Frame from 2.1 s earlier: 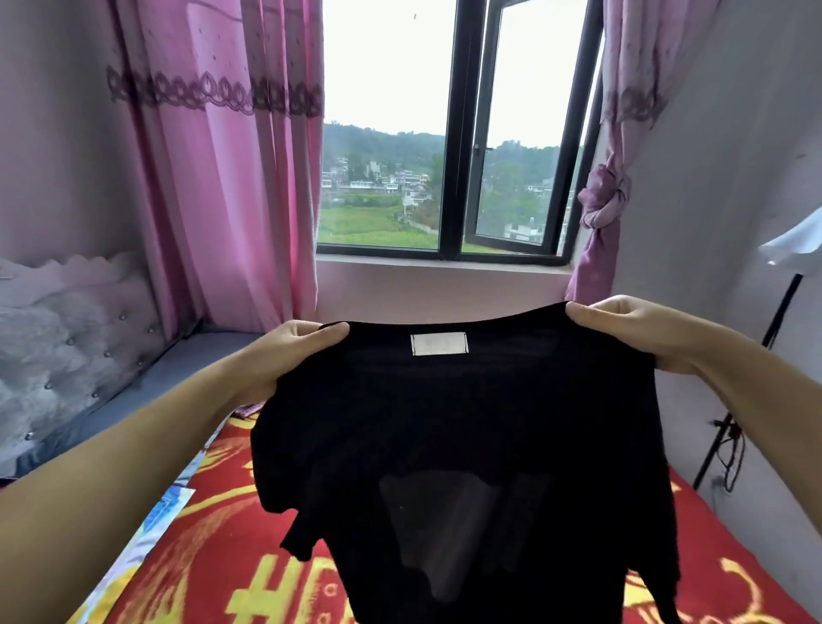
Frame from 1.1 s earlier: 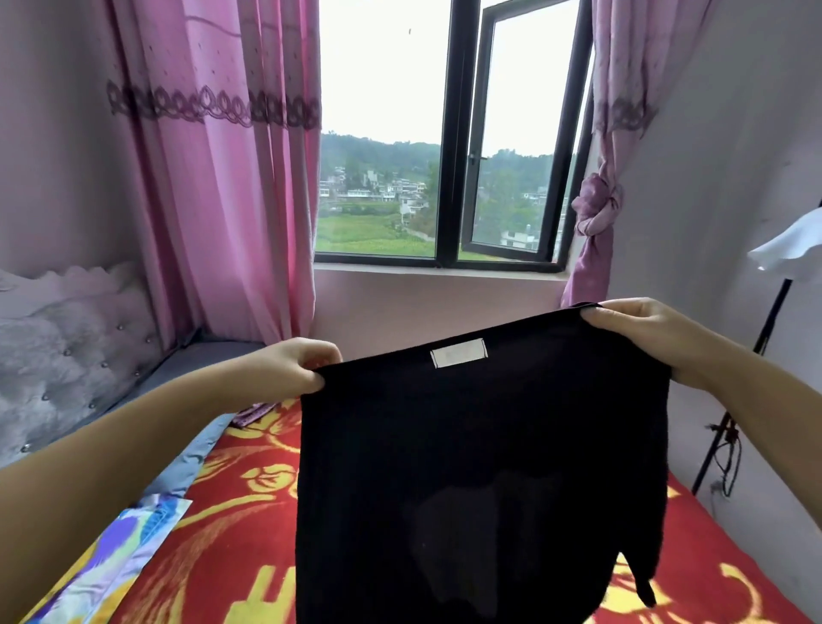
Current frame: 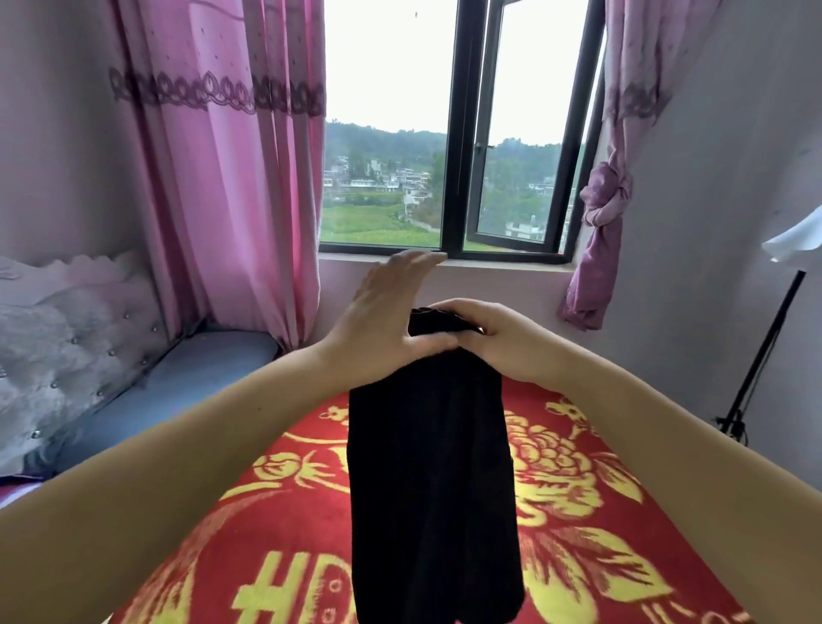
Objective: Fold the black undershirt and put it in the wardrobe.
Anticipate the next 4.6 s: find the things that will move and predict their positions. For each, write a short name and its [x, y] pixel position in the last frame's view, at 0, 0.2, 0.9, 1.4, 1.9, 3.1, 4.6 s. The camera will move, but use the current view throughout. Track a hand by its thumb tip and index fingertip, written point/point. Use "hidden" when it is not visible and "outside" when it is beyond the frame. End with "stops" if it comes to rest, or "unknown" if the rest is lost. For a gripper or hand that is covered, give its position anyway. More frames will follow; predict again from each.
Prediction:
black undershirt: [434, 476] [433, 471] [356, 426] [379, 427] [394, 443] [393, 615] [389, 605]
left hand: [454, 333]/[442, 272] [449, 325]/[451, 327] [390, 247]/[387, 249] [325, 282]/[321, 290] [354, 332]/[350, 336] outside outside
right hand: [448, 329]/[421, 311] [451, 327]/[441, 312] [514, 434]/[496, 435] [519, 410]/[514, 409] [546, 391]/[545, 396] outside outside

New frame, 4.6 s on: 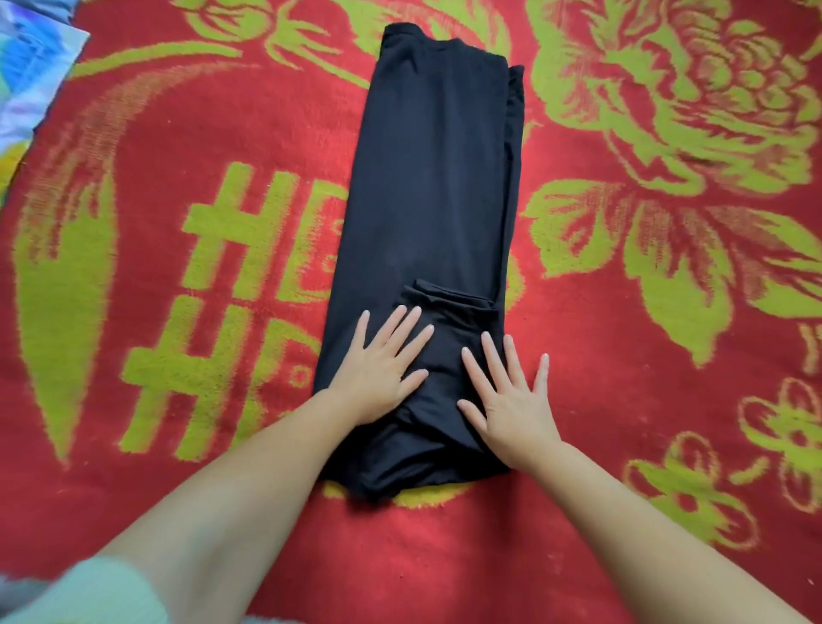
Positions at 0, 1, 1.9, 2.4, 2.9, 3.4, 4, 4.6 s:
black undershirt: [424, 270] [414, 320] [426, 275] [411, 326] [420, 311] [414, 329] [419, 296] [420, 295]
left hand: [423, 370]/[425, 323] [273, 469]/[343, 501] [316, 391]/[355, 374] [292, 373]/[320, 387] [393, 375]/[392, 320] [322, 381]/[370, 365] [403, 244]/[402, 210] [428, 301]/[430, 267]
right hand: [457, 398]/[464, 347] [503, 496]/[421, 474] [475, 409]/[435, 350] [490, 399]/[457, 391] [406, 406]/[408, 338] [469, 411]/[407, 376] [424, 261]/[428, 225] [434, 294]/[450, 257]

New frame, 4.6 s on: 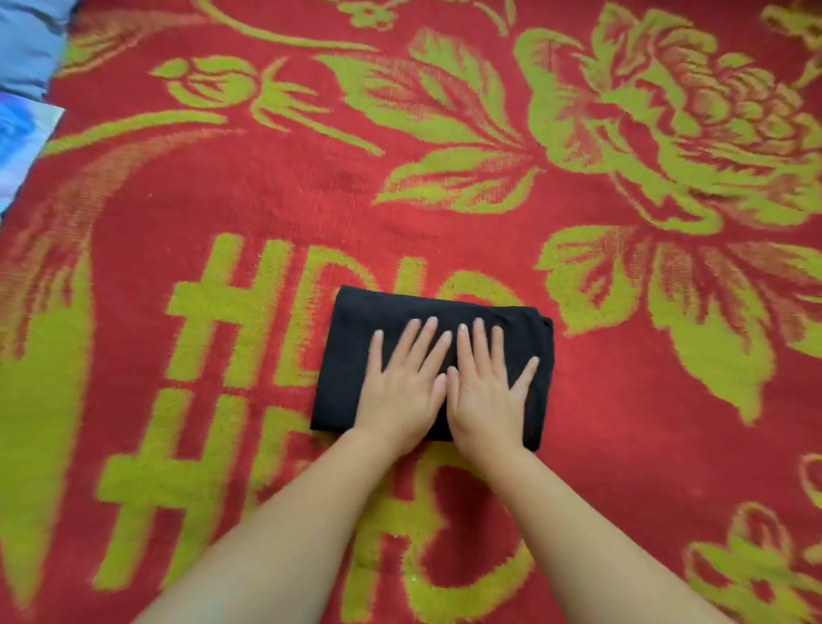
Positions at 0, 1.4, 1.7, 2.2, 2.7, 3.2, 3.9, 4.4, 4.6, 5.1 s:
black undershirt: [434, 367] hidden hidden hidden hidden hidden hidden hidden outside outside

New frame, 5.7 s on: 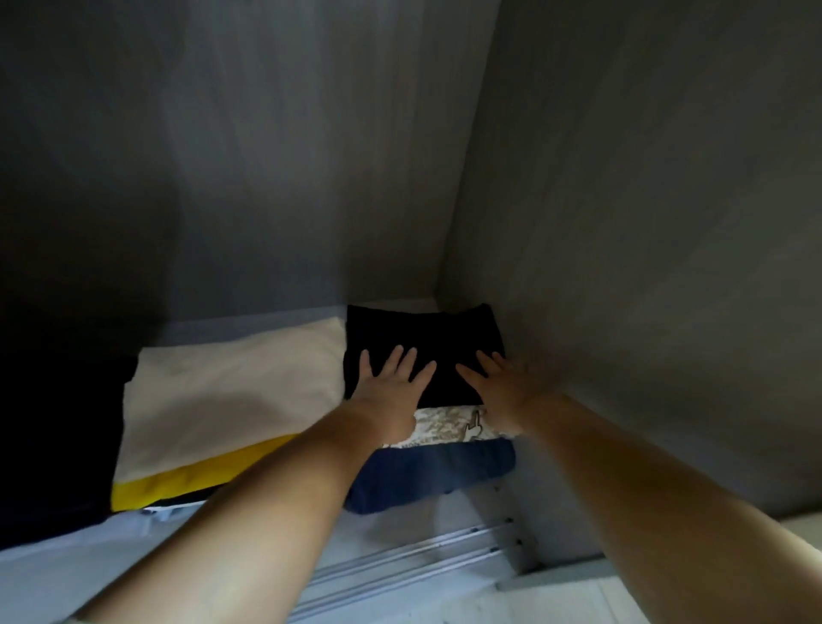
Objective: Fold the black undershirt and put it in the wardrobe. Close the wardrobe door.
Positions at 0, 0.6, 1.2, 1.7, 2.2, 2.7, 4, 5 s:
black undershirt: [424, 356] [383, 341] [383, 341] [383, 341] [383, 341] [383, 341] hidden hidden
left hand: [400, 411]/[428, 354] outside/[532, 541] unknown
right hand: [477, 417]/[456, 359] outside/[730, 488] unknown

